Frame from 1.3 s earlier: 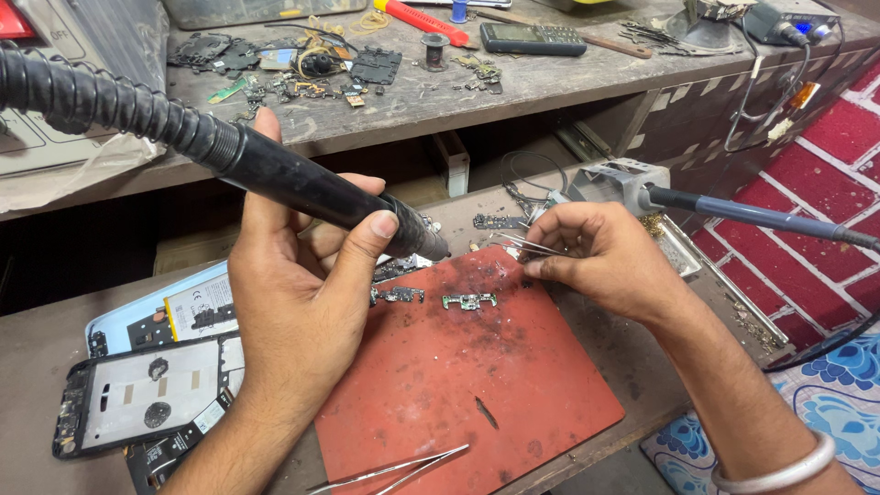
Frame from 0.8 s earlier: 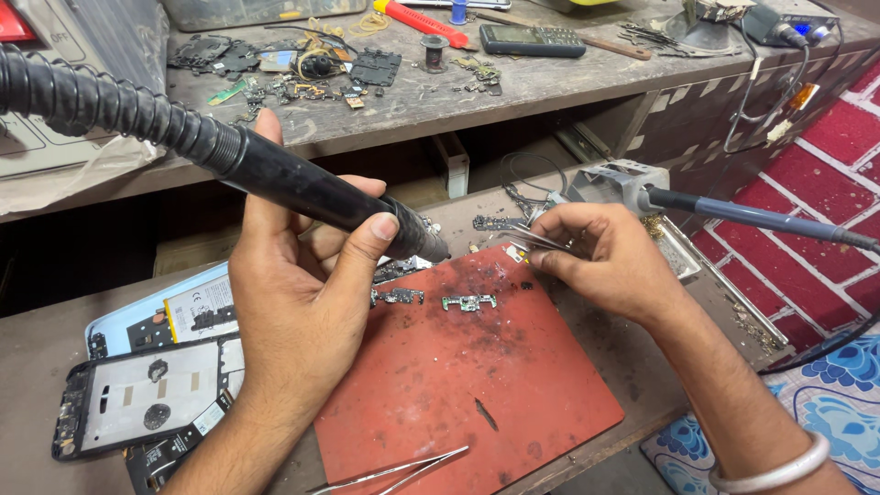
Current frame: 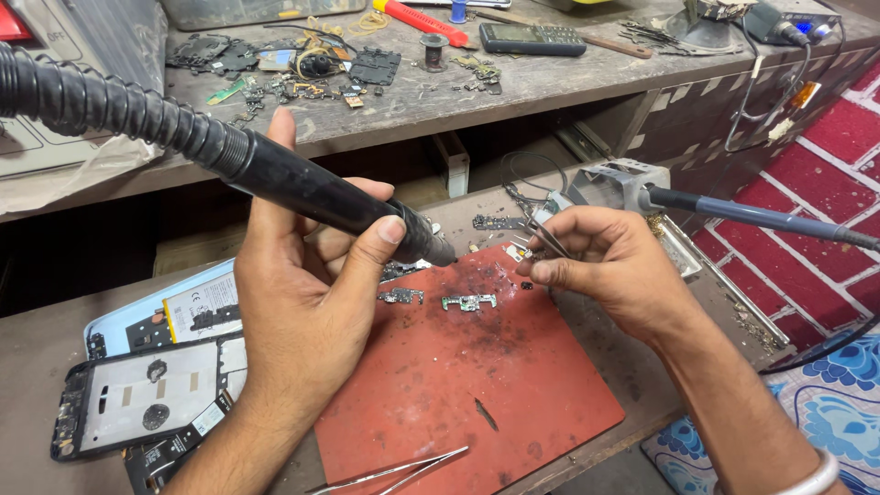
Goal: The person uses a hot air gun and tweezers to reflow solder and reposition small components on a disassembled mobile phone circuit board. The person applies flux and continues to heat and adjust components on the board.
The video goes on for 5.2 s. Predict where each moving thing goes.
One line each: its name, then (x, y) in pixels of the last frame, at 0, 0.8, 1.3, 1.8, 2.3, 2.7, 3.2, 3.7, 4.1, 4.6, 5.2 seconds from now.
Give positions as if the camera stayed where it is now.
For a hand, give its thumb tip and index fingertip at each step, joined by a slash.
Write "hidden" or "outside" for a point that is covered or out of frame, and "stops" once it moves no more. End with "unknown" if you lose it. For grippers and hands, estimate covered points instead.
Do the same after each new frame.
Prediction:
curved metal tweezers: (547, 239) (578, 213) (582, 217) (569, 204) (583, 199) (591, 210) (589, 211) (576, 205) (586, 201) (585, 207) (569, 220)
right hand: (538, 269)/(533, 247) (557, 237)/(552, 230) (552, 241)/(551, 233) (558, 224)/(545, 227) (569, 223)/(552, 225) (566, 230)/(551, 218) (561, 228)/(549, 225) (562, 230)/(554, 229) (575, 220)/(569, 229) (564, 226)/(561, 222) (553, 236)/(552, 246)

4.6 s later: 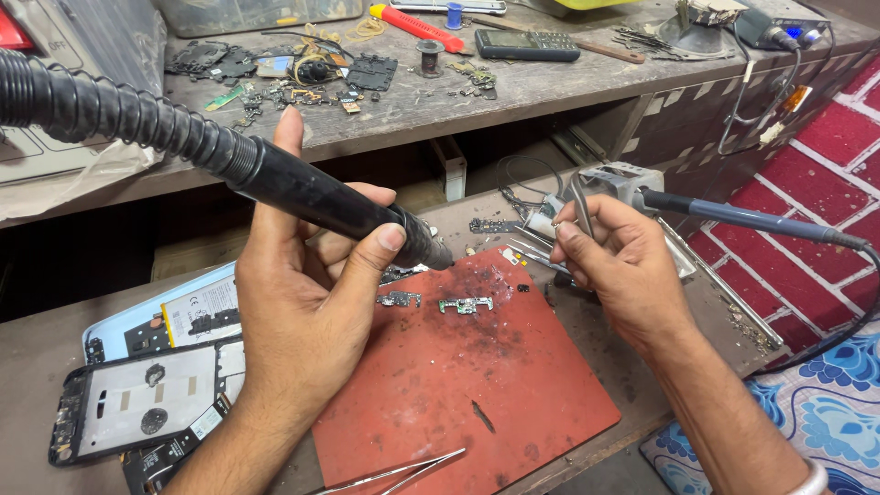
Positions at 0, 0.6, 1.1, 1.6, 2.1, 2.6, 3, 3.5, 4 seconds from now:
curved metal tweezers: (582, 209) (566, 222) (529, 239) (594, 251) (598, 257) (547, 296) (571, 275) (545, 315) (553, 304)
left hand: (388, 235)/(287, 120) (390, 234)/(289, 122) (390, 233)/(290, 121) (388, 231)/(286, 120) (388, 233)/(285, 122) (393, 235)/(293, 126) (392, 234)/(290, 124) (393, 235)/(292, 123) (399, 238)/(308, 126)
right hand: (561, 228)/(558, 224) (551, 238)/(549, 248) (531, 251)/(536, 254) (574, 283)/(557, 256) (578, 288)/(558, 264) (543, 319)/(534, 308) (560, 289)/(556, 284) (552, 323)/(525, 315) (541, 320)/(530, 312)

